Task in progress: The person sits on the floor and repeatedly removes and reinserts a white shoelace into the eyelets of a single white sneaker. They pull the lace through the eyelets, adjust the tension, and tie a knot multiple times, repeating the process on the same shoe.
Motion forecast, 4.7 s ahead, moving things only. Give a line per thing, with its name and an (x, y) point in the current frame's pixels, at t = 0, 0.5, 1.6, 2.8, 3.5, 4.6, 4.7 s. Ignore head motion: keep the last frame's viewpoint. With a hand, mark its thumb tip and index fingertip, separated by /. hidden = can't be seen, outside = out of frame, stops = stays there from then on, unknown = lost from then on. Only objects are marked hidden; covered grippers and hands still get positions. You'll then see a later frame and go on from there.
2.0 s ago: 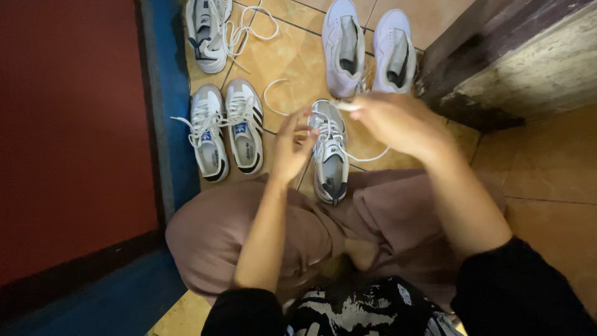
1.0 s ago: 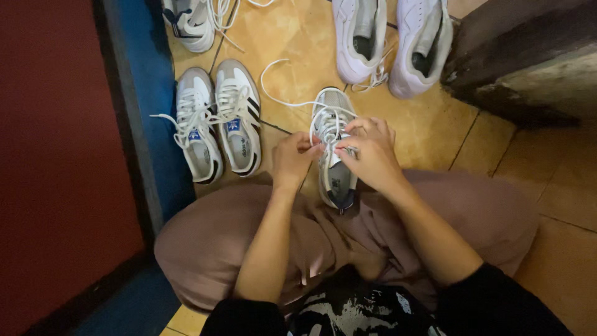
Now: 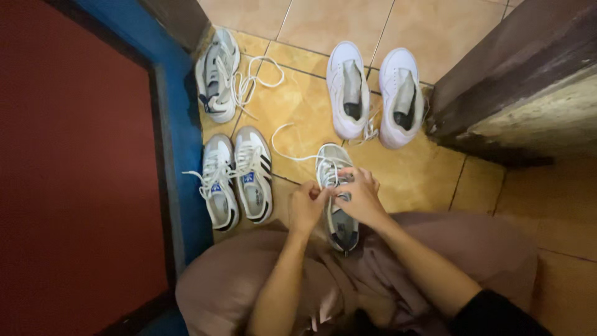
white shoelace: (326, 166) (329, 171) (334, 199) (333, 184) (350, 199) (349, 205) (349, 205)
left hand: (330, 190)/(320, 193) (330, 197)/(322, 188) (323, 193)/(326, 181) (327, 185)/(325, 181) (344, 198)/(343, 199) stops
right hand: (333, 200)/(334, 195) (345, 216)/(345, 214) (398, 290)/(399, 289) (355, 84)/(350, 92) (363, 193)/(362, 187) (351, 206)/(350, 193) (352, 209)/(348, 189)

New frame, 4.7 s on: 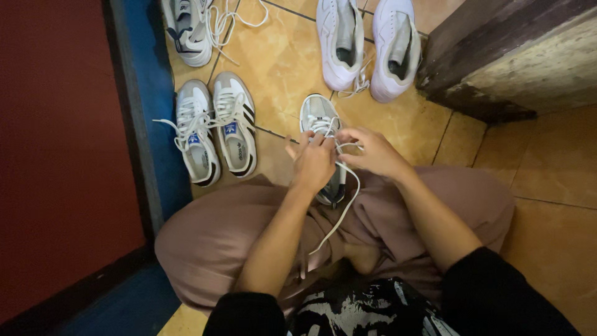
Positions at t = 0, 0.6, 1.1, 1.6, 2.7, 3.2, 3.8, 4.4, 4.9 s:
white and grey sneaker with navy heel: (325, 147) (324, 149) (329, 147) (328, 148) (331, 146) (329, 136) (328, 150) stops
white shoelace: (340, 154) (331, 154) (336, 151) (331, 151) (355, 146) (343, 160) (343, 144) (346, 146) (338, 142)
left hand: (331, 150)/(333, 144) (316, 164)/(310, 149) (317, 155)/(306, 133) (316, 153)/(317, 122) (329, 153)/(333, 132) (341, 159)/(347, 145) (339, 135)/(342, 140) (343, 139)/(341, 134) (340, 130)/(330, 119)
right hand: (342, 157)/(339, 136) (338, 161)/(337, 157) (341, 176)/(346, 172) (326, 203)/(340, 203) (379, 144)/(395, 153) (357, 176)/(351, 153) (341, 158)/(340, 153) (357, 123)/(342, 121) (345, 146)/(340, 148)

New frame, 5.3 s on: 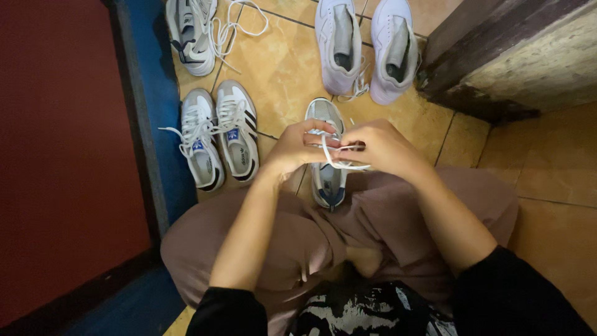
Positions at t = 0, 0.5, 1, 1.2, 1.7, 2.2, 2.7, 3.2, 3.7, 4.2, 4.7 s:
white shoelace: (332, 154) (327, 143) (327, 144) (328, 145) (331, 147) (330, 146) (330, 146) (332, 147) (333, 145) (329, 145) (326, 145)
left hand: (332, 156)/(332, 133) (242, 138)/(246, 137) (307, 153)/(314, 137) (310, 150)/(314, 145) (323, 144)/(324, 144) (328, 145)/(327, 134) (322, 149)/(324, 131) (327, 148)/(329, 138) (328, 153)/(328, 146) (325, 156)/(323, 148) (314, 157)/(309, 152)
right hand: (340, 158)/(343, 147) (411, 127)/(418, 123) (351, 149)/(346, 140) (345, 149)/(344, 143) (354, 156)/(349, 154) (338, 150)/(331, 145) (331, 143)/(333, 143) (332, 140)/(330, 150) (333, 139)/(334, 148) (333, 140)/(331, 145) (340, 140)/(338, 141)

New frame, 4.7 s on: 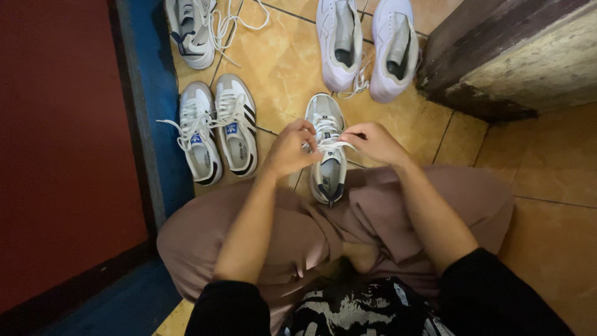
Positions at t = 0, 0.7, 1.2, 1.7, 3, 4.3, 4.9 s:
white and grey sneaker with navy heel: (326, 149) (326, 149) (328, 139) (281, 72) (287, 4) stops
white shoelace: (329, 143) (334, 143) (330, 135) (285, 59) outside stops
white and grey sneaker with navy heel: (191, 30) (191, 30) (191, 30) (191, 30) outside (303, 110) (319, 108)
white shoelace: (230, 24) (230, 24) (230, 24) (230, 24) outside (371, 80) (361, 91)
left hand: (317, 154)/(312, 149) (307, 158)/(304, 152) (325, 171)/(313, 157) (281, 88)/(272, 84) (174, 4)/outside (335, 154)/(321, 149) (342, 161)/(327, 152)
right hand: (344, 138)/(341, 139) (364, 130)/(362, 140) (353, 173)/(346, 157) (290, 119)/(295, 83) (202, 16)/outside (388, 81)/(385, 76) (375, 95)/(370, 93)

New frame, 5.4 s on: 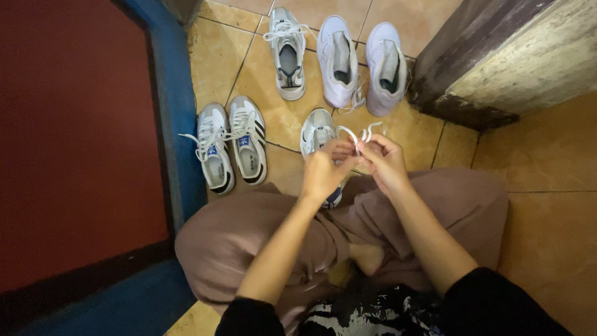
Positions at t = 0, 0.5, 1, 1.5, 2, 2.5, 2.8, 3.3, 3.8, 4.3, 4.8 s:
white and grey sneaker with navy heel: (321, 154) (321, 154) (321, 154) (319, 161) (323, 161) (323, 161) (324, 162) (325, 162) (328, 164) (325, 162) (321, 160)
white shoelace: (360, 136) (360, 137) (382, 145) (383, 144) (387, 145) (387, 147) (388, 146) (388, 145) (389, 147) (387, 146) (383, 143)
left hand: (357, 158)/(350, 147) (319, 125)/(319, 120) (329, 128)/(323, 121) (323, 135)/(321, 129) (322, 137)/(322, 134) (323, 138)/(322, 134) (323, 137)/(322, 134) (323, 137)/(322, 135) (323, 139)/(322, 137) (316, 138)/(314, 135) (306, 129)/(308, 130)
right hand: (362, 145)/(360, 140) (372, 137)/(384, 128) (334, 134)/(332, 125) (338, 133)/(340, 130) (335, 134)/(335, 132) (333, 135)/(332, 133) (336, 134)/(336, 131) (335, 135)/(336, 133) (331, 138)/(331, 133) (329, 138)/(327, 130) (320, 135)/(313, 128)

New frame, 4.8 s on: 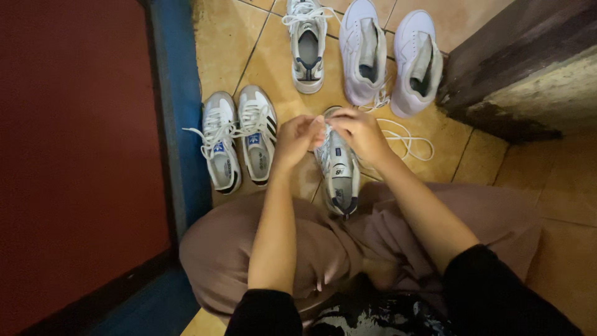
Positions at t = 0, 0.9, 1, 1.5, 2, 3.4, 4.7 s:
white shoelace: (401, 143) (400, 143) (400, 143) (399, 143) (390, 144) (359, 149) (350, 145)
left hand: (320, 123)/(322, 123) (321, 131)/(316, 128) (321, 131)/(315, 129) (323, 135)/(318, 132) (332, 120)/(331, 118) (345, 158)/(337, 164) (341, 144)/(340, 137)
right hand: (335, 131)/(329, 123) (335, 141)/(334, 136) (335, 141)/(334, 136) (333, 142)/(332, 136) (335, 170)/(334, 162) (376, 147)/(369, 141) (358, 134)/(359, 134)

